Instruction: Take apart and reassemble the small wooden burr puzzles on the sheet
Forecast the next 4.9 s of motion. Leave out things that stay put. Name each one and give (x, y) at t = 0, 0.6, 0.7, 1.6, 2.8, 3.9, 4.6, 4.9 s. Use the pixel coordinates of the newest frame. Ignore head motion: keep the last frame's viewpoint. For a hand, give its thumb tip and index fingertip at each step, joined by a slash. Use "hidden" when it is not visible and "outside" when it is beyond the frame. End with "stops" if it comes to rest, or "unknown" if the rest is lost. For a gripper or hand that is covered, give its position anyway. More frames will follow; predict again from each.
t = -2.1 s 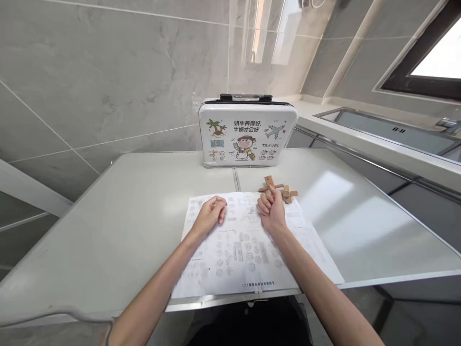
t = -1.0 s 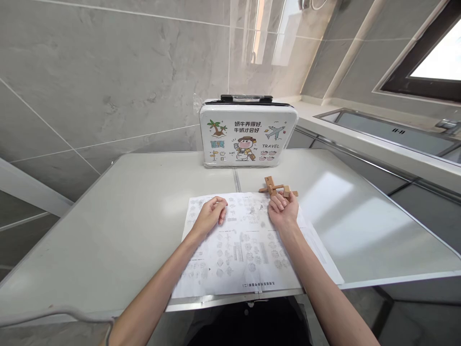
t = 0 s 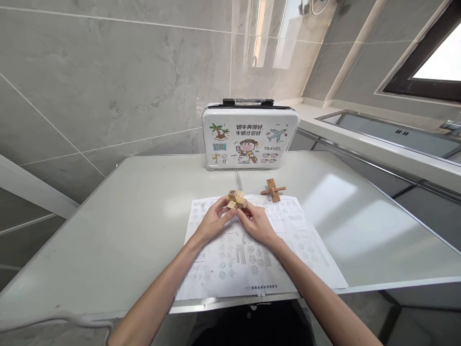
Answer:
light wooden notched burr piece: hidden hidden hidden (232, 205) (221, 204) hidden (223, 204) (223, 204)
light wooden notched burr piece: hidden hidden hidden (233, 197) (239, 194) (223, 191) (210, 199) (215, 205)
light wooden notched burr piece: (236, 200) (228, 207) (227, 208) (232, 201) (238, 195) (226, 210) (236, 203) (235, 204)
left hand: (238, 208)/(241, 200) (239, 214)/(239, 204) (238, 215)/(237, 202) (240, 212)/(231, 194) (231, 206)/(222, 193) (220, 197)/(219, 197) (211, 202)/(208, 204) (217, 210)/(213, 212)
right hand: (237, 210)/(239, 216) (232, 216)/(229, 219) (232, 216)/(229, 213) (235, 209)/(232, 205) (242, 201)/(241, 199) (231, 217)/(228, 213) (240, 211)/(245, 214) (241, 212)/(245, 214)

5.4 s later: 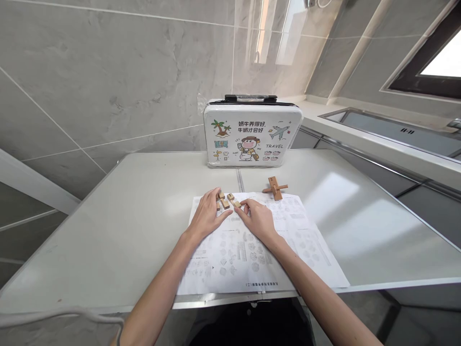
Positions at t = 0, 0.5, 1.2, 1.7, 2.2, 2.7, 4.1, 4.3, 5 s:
light wooden notched burr piece: (224, 202) (225, 202) hidden hidden (202, 197) stops
light wooden notched burr piece: (218, 204) hidden hidden hidden (197, 200) stops
light wooden notched burr piece: (234, 201) (230, 203) (209, 198) (208, 197) stops
dark brown wooden puzzle slat: (275, 188) (275, 188) (275, 188) (275, 188) (275, 188) (275, 186) (240, 203) (237, 203) (234, 200)
left hand: (230, 211)/(224, 190) (231, 210)/(235, 199) (212, 202)/(210, 191) (223, 205)/(222, 189) (237, 215)/(236, 219) (239, 219)/(235, 225) (240, 228)/(237, 188) (243, 227)/(241, 193) (241, 216)/(239, 201)
right hand: (236, 207)/(241, 208) (237, 209)/(233, 206) (240, 209)/(236, 208) (241, 208)/(237, 207) (253, 191)/(249, 199) (279, 186)/(274, 189) (247, 209)/(256, 217) (244, 209)/(255, 218) (245, 201)/(254, 212)

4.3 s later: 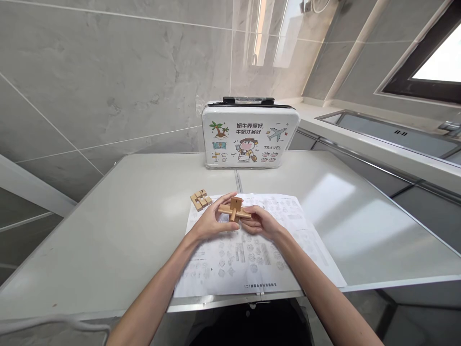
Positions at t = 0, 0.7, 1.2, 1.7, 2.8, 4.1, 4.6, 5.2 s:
dark brown wooden puzzle slat: (236, 205) (233, 202) (222, 204) (223, 208) stops
brown slotted wooden puzzle slat: (233, 213) (232, 207) (242, 190) (241, 192) (237, 201) (229, 206) (229, 205) (221, 199)
brown notched wooden puzzle slat: (238, 212) (238, 206) (246, 192) (246, 194) (242, 203) (244, 206) (245, 206) (250, 201)
left hand: (242, 228)/(240, 194) (240, 217)/(238, 202) (226, 195)/(229, 198) (233, 207)/(231, 208) (223, 196)/(225, 194) (238, 221)/(233, 194) (237, 221)/(233, 194) (230, 209)/(223, 187)
right hand: (243, 211)/(254, 219) (243, 202)/(252, 213) (253, 193)/(261, 206) (254, 194)/(261, 207) (249, 201)/(257, 212) (250, 203)/(263, 212) (250, 203)/(263, 212) (256, 199)/(268, 210)

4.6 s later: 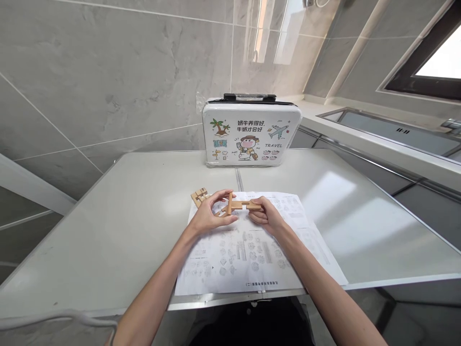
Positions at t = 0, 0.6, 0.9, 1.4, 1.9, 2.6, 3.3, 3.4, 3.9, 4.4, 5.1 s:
dark brown wooden puzzle slat: (225, 210) (225, 210) (225, 210) hidden hidden hidden hidden hidden (218, 201) stops
brown slotted wooden puzzle slat: (230, 204) (221, 198) (234, 211) (237, 225) (230, 217) (222, 205) (225, 204) (226, 204) (224, 207) (221, 208) (219, 207)
brown notched wooden puzzle slat: (246, 205) (251, 199) (252, 188) (252, 189) (250, 191) (238, 204) (237, 204) (236, 208) (236, 208) (228, 212) (224, 213)
left hand: (238, 220)/(234, 193) (231, 208)/(224, 186) (242, 229)/(238, 196) (244, 243)/(250, 211) (230, 224)/(242, 206) (229, 207)/(229, 194) (225, 204)/(227, 201) (226, 205)/(228, 201) (211, 199)/(219, 196) (202, 197)/(209, 193) (199, 194)/(208, 191)
right hand: (251, 202)/(264, 211) (257, 198)/(269, 208) (259, 190)/(263, 202) (255, 191)/(257, 204) (254, 193)/(256, 207) (247, 202)/(254, 215) (240, 209)/(251, 224) (240, 211)/(248, 224) (246, 210)/(239, 198) (238, 211)/(234, 204) (232, 212)/(228, 202)

